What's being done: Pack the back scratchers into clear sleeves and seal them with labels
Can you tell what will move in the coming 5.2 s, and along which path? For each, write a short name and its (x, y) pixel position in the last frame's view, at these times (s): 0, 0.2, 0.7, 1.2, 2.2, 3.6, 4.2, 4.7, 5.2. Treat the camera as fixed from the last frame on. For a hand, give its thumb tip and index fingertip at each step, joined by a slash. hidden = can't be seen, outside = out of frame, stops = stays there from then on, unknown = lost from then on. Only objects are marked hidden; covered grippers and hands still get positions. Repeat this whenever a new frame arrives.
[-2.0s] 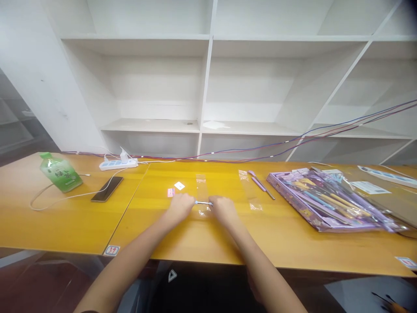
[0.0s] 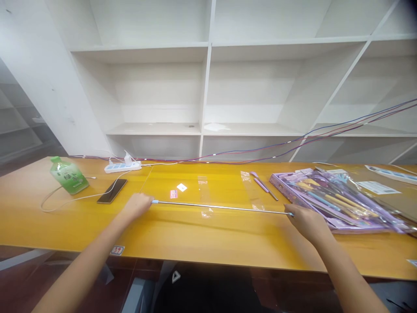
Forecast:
blue telescopic back scratcher: (220, 207) (218, 201) (205, 198) (209, 192) (228, 190) (215, 196) (221, 194) stops
clear plastic sleeve: (205, 197) (205, 197) (205, 197) (205, 197) (205, 200) (192, 175) (181, 182) (174, 192) (171, 189)
left hand: (147, 201)/(147, 206) (164, 198)/(164, 202) (192, 201)/(191, 204) (198, 199)/(199, 200) (210, 224)/(211, 212) (204, 202)/(203, 205) (208, 210)/(205, 189) (210, 208)/(209, 195) (204, 197)/(200, 188)
right hand: (292, 214)/(292, 218) (267, 202)/(265, 206) (213, 197)/(214, 196) (218, 188)/(220, 185) (221, 185)/(223, 189) (204, 198)/(212, 196) (210, 195)/(219, 193) (208, 195)/(212, 197) unknown

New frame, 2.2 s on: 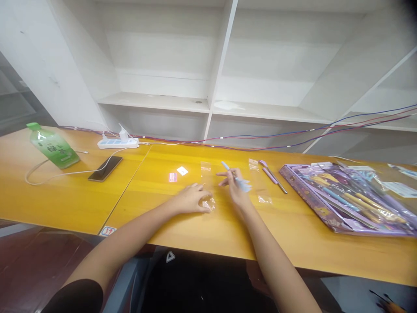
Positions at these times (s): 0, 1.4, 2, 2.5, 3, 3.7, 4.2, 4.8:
blue telescopic back scratcher: (235, 177) (219, 183) (226, 181) (221, 183) (223, 180) (226, 176) (217, 180) (219, 182)
clear plastic sleeve: (207, 186) (195, 157) (182, 164) (173, 174) (170, 171) (171, 167) (172, 164) (171, 159)
left hand: (210, 211)/(212, 199) (206, 188)/(204, 191) (211, 198)/(209, 174) (212, 195)/(212, 181) (206, 183)/(203, 173) (202, 175)/(193, 165) (200, 174)/(194, 166) (199, 174)/(195, 168)
right hand: (228, 172)/(228, 175) (207, 184)/(216, 183) (213, 181)/(224, 180) (211, 181)/(216, 183) unknown

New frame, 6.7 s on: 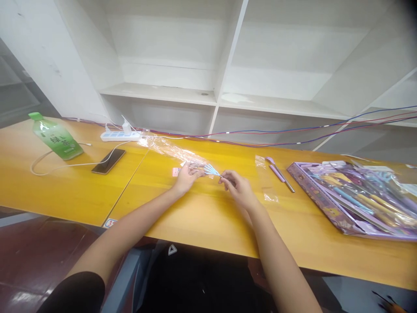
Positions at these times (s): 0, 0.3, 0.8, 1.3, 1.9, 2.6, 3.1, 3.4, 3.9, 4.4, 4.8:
blue telescopic back scratcher: (223, 177) (221, 178) (216, 180) (213, 180) (204, 170) (191, 168) (193, 165) (197, 174) (194, 172) (194, 173) (193, 169)
clear plastic sleeve: (176, 153) (175, 148) (176, 151) (175, 148) (169, 146) (171, 155) (187, 161) (191, 173) (191, 172) (192, 171) (190, 167)
left hand: (205, 171)/(198, 166) (210, 177)/(202, 167) (213, 180)/(207, 175) (209, 174)/(204, 174) (202, 171)/(197, 170) (202, 175)/(198, 169) (212, 190)/(210, 188) (215, 196)/(212, 193) (219, 194)/(213, 188) (207, 173)/(209, 181) (206, 173)/(205, 177)
right hand: (223, 179)/(221, 178) (221, 180)/(220, 178) (217, 181)/(217, 179) (212, 184)/(216, 180) (217, 181)/(217, 181) (215, 183)/(212, 181) (213, 184)/(214, 184) (212, 185)/(214, 183) (215, 187)/(216, 177) (217, 181)/(216, 178) (221, 184)/(214, 183)

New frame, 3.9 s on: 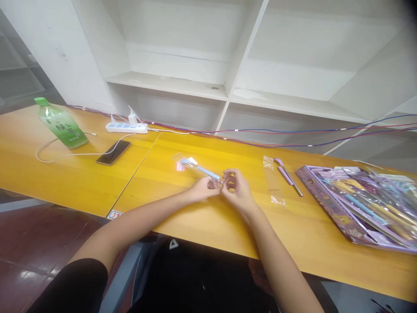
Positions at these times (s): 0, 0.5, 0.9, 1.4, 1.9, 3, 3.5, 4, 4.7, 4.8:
blue telescopic back scratcher: (201, 169) (201, 169) (200, 166) (202, 161) (206, 161) (207, 162) (209, 163) (212, 168) (213, 170) (215, 171)
clear plastic sleeve: (197, 168) (198, 168) (197, 163) (199, 156) (204, 157) (204, 158) (208, 158) (210, 164) (211, 165) (214, 167)
left hand: (225, 192)/(219, 186) (214, 170)/(215, 179) (214, 170)/(211, 175) (218, 175)/(214, 177) (224, 186)/(220, 184) (226, 192)/(225, 183) (225, 198)/(221, 190) (226, 196)/(221, 188) (227, 199)/(223, 189) (226, 202)/(224, 191)
right hand: (222, 185)/(223, 175) (224, 179)/(224, 176) (228, 182)/(221, 181) (220, 183)/(220, 184) (221, 182)/(221, 183) (218, 183)/(228, 191) (217, 187)/(216, 195) (220, 185)/(216, 196) (220, 184)/(223, 195) (222, 180)/(226, 192)

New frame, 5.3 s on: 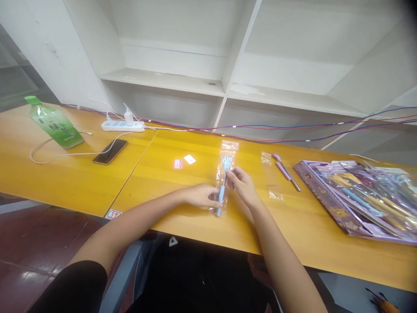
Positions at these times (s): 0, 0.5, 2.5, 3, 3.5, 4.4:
blue telescopic back scratcher: (223, 184) (217, 198) (210, 207) (207, 211) (205, 211) (207, 215)
clear plastic sleeve: (223, 179) (216, 193) (208, 199) (206, 204) (204, 204) (207, 210)
pink label card: (178, 163) (178, 163) (178, 163) (190, 159) (201, 155) (225, 160)
left hand: (222, 207)/(220, 203) (206, 165)/(206, 164) (195, 157)/(199, 156) (198, 159)/(202, 159) (193, 157)/(199, 158) (204, 165)/(210, 164)
right hand: (226, 170)/(229, 177) (216, 181)/(219, 185) unknown

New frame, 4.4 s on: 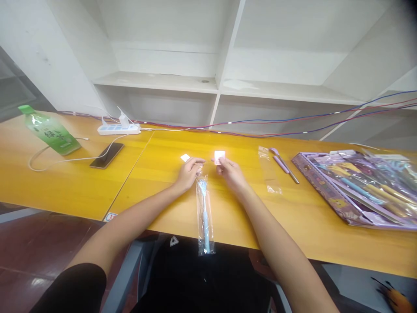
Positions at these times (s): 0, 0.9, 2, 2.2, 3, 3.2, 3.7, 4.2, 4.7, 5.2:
pink label card: (220, 157) (216, 164) (207, 165) (207, 165) (205, 169) (205, 169) (205, 170) (205, 173) stops
right hand: (219, 158)/(214, 162) (216, 162)/(218, 157) (213, 162)/(217, 163) (212, 164)/(216, 164) (213, 166)/(210, 164) (213, 165)/(210, 165) (213, 167)/(209, 167) (213, 169)/(207, 169) (215, 167)/(206, 169) (215, 169)/(207, 172)

